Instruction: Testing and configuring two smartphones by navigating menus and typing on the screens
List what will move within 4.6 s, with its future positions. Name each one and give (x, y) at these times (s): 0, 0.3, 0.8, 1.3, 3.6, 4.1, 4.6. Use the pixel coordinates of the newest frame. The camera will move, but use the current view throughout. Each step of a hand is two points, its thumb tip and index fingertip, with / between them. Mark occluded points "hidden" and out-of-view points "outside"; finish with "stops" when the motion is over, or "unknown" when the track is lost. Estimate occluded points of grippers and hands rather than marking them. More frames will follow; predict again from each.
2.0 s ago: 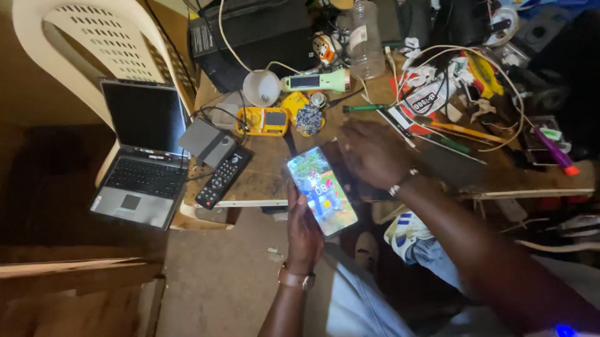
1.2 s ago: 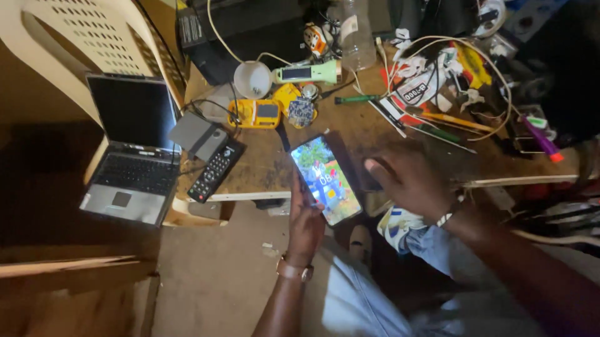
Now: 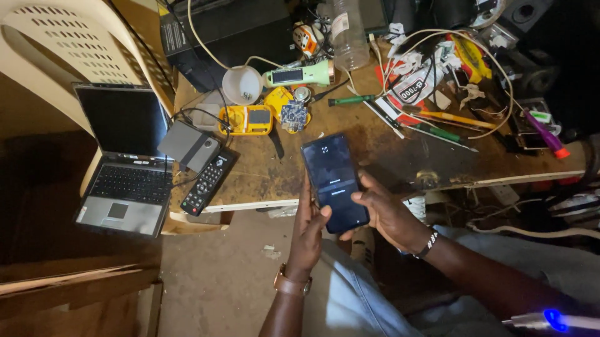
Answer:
large black smartphone: (335, 183) (335, 183) (354, 159) (373, 148) (384, 163) (375, 157) (341, 139)
left hand: (326, 205)/(303, 170) (326, 213)/(303, 173) (333, 208)/(322, 169) (216, 227)/(214, 232) unknown
right hand: (349, 195)/(337, 172) (347, 201)/(338, 175) (363, 166)/(355, 153) (378, 146)/(374, 139) (386, 164)/(391, 151) (388, 157)/(385, 153) (340, 194)/(334, 205)

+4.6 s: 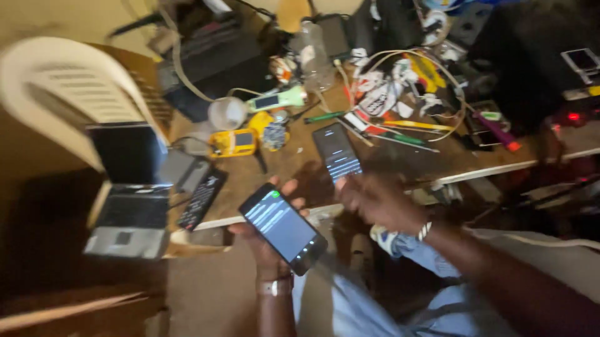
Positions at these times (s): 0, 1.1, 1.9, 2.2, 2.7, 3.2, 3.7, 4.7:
smaller black smartphone with thick bezels: (283, 227) (320, 178) (320, 177) (324, 177) stops
left hand: (248, 225)/(272, 210) (282, 182)/(312, 160) (282, 179)/(320, 154) (285, 181)/(319, 156) (284, 184)/(315, 159) stops
right hand: (344, 181)/(341, 193) (336, 199)/(344, 148) (330, 189)/(342, 132) (336, 184)/(343, 130) (333, 191)/(335, 137) (328, 197)/(330, 145) (328, 197)/(333, 143) (345, 194)/(327, 154)

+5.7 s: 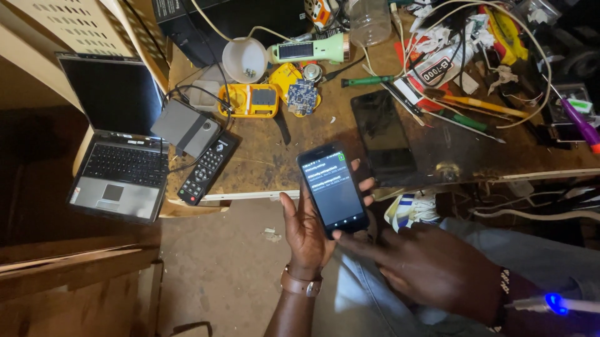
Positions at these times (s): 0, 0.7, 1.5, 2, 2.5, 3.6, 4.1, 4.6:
left hand: (282, 196)/(329, 157) (282, 198)/(324, 159) (284, 198)/(326, 161) (284, 196)/(328, 159) (283, 198)/(325, 162) (281, 194)/(316, 160) (280, 194)/(320, 156) (281, 193)/(327, 155)
right hand: (382, 270)/(338, 239) (385, 267)/(339, 238) (384, 275)/(336, 235) (389, 266)/(335, 232) (375, 287)/(327, 262) (385, 261)/(351, 242) (416, 180)/(406, 145) (410, 189)/(395, 157)

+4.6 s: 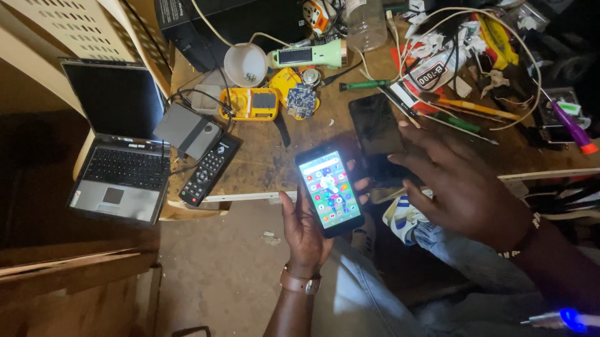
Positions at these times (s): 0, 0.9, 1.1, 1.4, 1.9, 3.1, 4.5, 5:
smaller black smartphone with thick bezels: (329, 190) (332, 189) (332, 189) (333, 191) (324, 191) (323, 189) (312, 211) (318, 212)
left hand: (281, 193)/(325, 157) (283, 191)/(318, 156) (282, 192)/(319, 156) (283, 191)/(321, 155) (271, 191)/(314, 161) (270, 192)/(312, 159) (256, 193)/(311, 171) (260, 196)/(320, 167)
right hand: (404, 188)/(390, 158) (387, 219)/(359, 187) (387, 220)/(360, 189) (387, 218)/(361, 187) (378, 224)/(367, 202) (358, 235)/(338, 210) (344, 262)/(333, 240) (335, 243)/(329, 239)

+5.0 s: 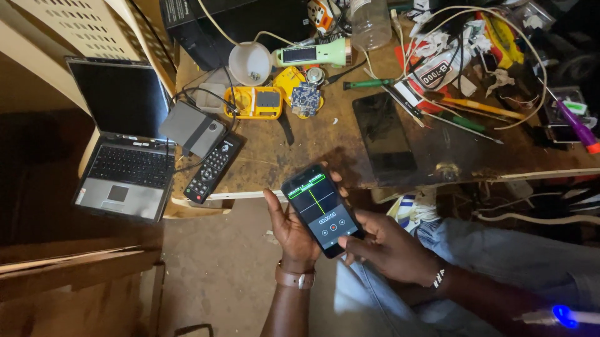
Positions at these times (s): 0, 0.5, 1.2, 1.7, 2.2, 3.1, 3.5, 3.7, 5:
smaller black smartphone with thick bezels: (322, 210) (322, 211) (317, 215) (334, 205) (354, 219) (375, 192) (374, 197) (374, 198) (381, 197)
left hand: (265, 194)/(324, 165) (269, 191)/(322, 171) (263, 188)/(321, 169) (285, 179)/(311, 155) (309, 189)/(330, 166) (404, 234)/(361, 178) (413, 232)/(356, 176) (414, 233)/(352, 177) (423, 238)/(360, 172)
right hand: (338, 241)/(333, 237) (340, 239)/(332, 238) (336, 269)/(322, 239) (376, 209)/(332, 205) (385, 194)/(332, 220) (398, 164)/(365, 135) (391, 168)/(357, 141) (390, 168)/(355, 144) (393, 163)/(359, 154)

